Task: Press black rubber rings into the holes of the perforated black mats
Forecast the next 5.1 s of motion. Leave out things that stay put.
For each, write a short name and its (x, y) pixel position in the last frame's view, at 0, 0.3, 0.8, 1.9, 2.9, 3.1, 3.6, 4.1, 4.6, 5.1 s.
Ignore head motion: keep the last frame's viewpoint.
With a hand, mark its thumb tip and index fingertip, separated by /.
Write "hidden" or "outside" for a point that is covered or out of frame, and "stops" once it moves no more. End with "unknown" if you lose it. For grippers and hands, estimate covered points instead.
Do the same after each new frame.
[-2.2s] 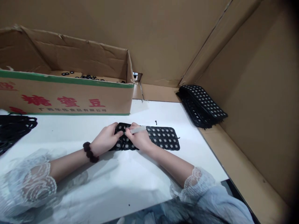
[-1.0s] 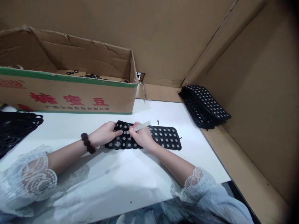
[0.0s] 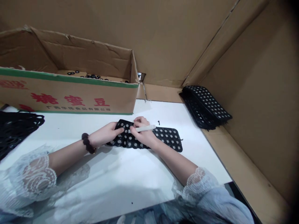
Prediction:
perforated black rubber mat: (139, 142) (139, 141) (153, 134) (140, 140) (155, 135) (142, 141) (142, 140) (140, 145) (137, 145) (142, 143)
white pen-shaped tool: (144, 129) (144, 131) (135, 142) (146, 130) (137, 137) (150, 127) (153, 131) (150, 135) (142, 143) (153, 133)
left hand: (127, 130)/(129, 129) (127, 129)/(127, 127) (124, 129)/(123, 131) (128, 125)/(127, 126) (127, 130)/(125, 133) (128, 126)/(126, 128) (125, 125)/(129, 117) (129, 131)/(129, 133) (130, 132)/(128, 134) (130, 136)/(128, 135)
right hand: (131, 127)/(132, 131) (135, 130)/(132, 136) (129, 131)/(130, 130) (138, 126)/(140, 132) (131, 127)/(131, 128) (141, 125)/(142, 133) (144, 127)/(144, 135) (140, 130)/(141, 137) (135, 131)/(135, 133) (143, 131)/(145, 142)

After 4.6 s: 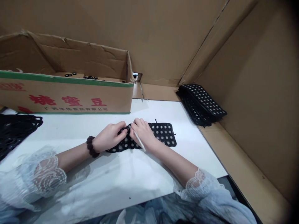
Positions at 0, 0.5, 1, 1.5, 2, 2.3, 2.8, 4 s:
perforated black rubber mat: (135, 143) (139, 141) (136, 142) (137, 141) (135, 143) (132, 139) (131, 137) (133, 132)
white pen-shaped tool: (139, 141) (150, 131) (147, 135) (144, 132) (146, 137) (145, 141) (143, 148) (146, 141)
left hand: (127, 130)/(125, 133) (127, 134)/(126, 134) (127, 134)/(125, 138) (128, 133)/(125, 135) (128, 142)/(123, 138) (129, 141)/(123, 141) (128, 143)/(125, 145) (127, 143)/(121, 141)
right hand: (132, 129)/(132, 132) (140, 129)/(142, 139) (137, 133)/(139, 141) (135, 128)/(137, 134) (136, 137)/(139, 143) (135, 139)/(137, 144) (131, 141)/(133, 141) (137, 139)/(141, 146)

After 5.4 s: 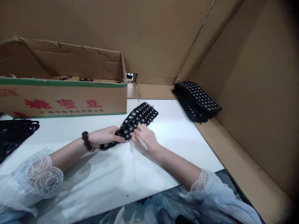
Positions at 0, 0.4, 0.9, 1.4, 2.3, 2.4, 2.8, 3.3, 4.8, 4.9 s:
perforated black rubber mat: (131, 127) (130, 125) (126, 138) (128, 136) (131, 144) (131, 144) (131, 145) (129, 147) (128, 144) (129, 143)
white pen-shaped tool: (141, 141) (147, 134) (146, 128) (146, 129) (143, 129) (143, 129) (145, 135) (142, 136) (139, 139) (140, 139)
left hand: (127, 140)/(121, 141) (122, 136)/(120, 132) (113, 150)/(112, 145) (123, 132)/(123, 127) (125, 133)/(121, 136) (125, 134)/(122, 136) (124, 133)/(121, 138) (124, 133)/(122, 139) (126, 139)/(124, 141) (126, 137)/(124, 140)
right hand: (133, 133)/(135, 137) (138, 132)/(142, 140) (136, 126)/(137, 138) (135, 127)/(137, 134) (133, 128)/(135, 134) (133, 128)/(134, 135) (131, 134)/(132, 137) (128, 135)/(132, 138) (128, 135)/(131, 139) (128, 133)/(131, 137)

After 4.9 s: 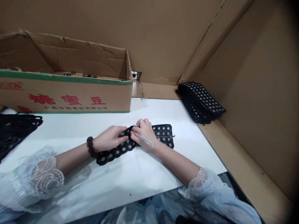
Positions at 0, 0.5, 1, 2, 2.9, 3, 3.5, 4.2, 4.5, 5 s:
perforated black rubber mat: (131, 142) (131, 141) (130, 143) (132, 137) (132, 132) (131, 133) (133, 131) (132, 128) (131, 131) (130, 130)
white pen-shaped tool: (143, 139) (145, 137) (146, 136) (144, 135) (146, 140) (145, 140) (144, 139) (142, 137) (150, 132) (145, 136)
left hand: (129, 136)/(126, 139) (127, 133)/(125, 135) (126, 136)/(122, 139) (130, 132)/(130, 134) (127, 137)/(120, 138) (127, 139)/(120, 140) (126, 139)/(122, 142) (127, 135)/(122, 137) (126, 132)/(122, 135) (126, 141)/(119, 141)
right hand: (131, 132)/(134, 136) (132, 134)/(134, 137) (130, 135)/(134, 139) (133, 128)/(134, 131) (131, 137)/(135, 143) (131, 138)/(136, 143) (130, 138)/(135, 144) (130, 131)/(133, 137) (134, 130)/(138, 138) (131, 136)/(137, 143)

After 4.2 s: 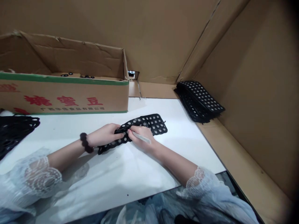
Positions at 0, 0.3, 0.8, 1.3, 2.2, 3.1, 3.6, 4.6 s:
perforated black rubber mat: (130, 128) (129, 131) (128, 130) (127, 130) (128, 133) (129, 138) (128, 142) (129, 141)
white pen-shaped tool: (140, 137) (147, 132) (142, 136) (138, 139) (148, 131) (145, 129) (137, 136) (145, 131)
left hand: (125, 135)/(120, 137) (124, 132)/(120, 136) (124, 141)/(117, 141) (124, 143)/(117, 143) (122, 126)/(119, 126) (127, 127)/(125, 130) (127, 129)/(125, 134) (128, 134)/(124, 136)
right hand: (128, 131)/(131, 137) (131, 130)/(136, 138) (129, 136)/(135, 143) (128, 136)/(131, 142) (134, 126)/(136, 130) (132, 125)/(136, 133) (128, 128)/(130, 132) (131, 130)/(136, 138)

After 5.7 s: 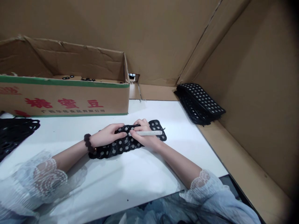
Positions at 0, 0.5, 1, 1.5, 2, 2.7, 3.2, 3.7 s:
white pen-shaped tool: (146, 133) (142, 135) (141, 137) (138, 135) (153, 139) (142, 140) (141, 138) (136, 141)
left hand: (128, 132)/(127, 134) (126, 137)/(120, 138) (125, 135)/(120, 137) (127, 134)/(123, 136) (125, 134)/(121, 134) (124, 139)/(118, 142) (123, 139)/(119, 141) (125, 139)/(120, 142)
right hand: (132, 131)/(136, 139) (127, 137)/(132, 139) (131, 136)/(132, 138) (130, 130)/(131, 132) (138, 133)/(137, 136) (131, 139)/(134, 144) (130, 137)/(133, 145) (127, 137)/(130, 141)

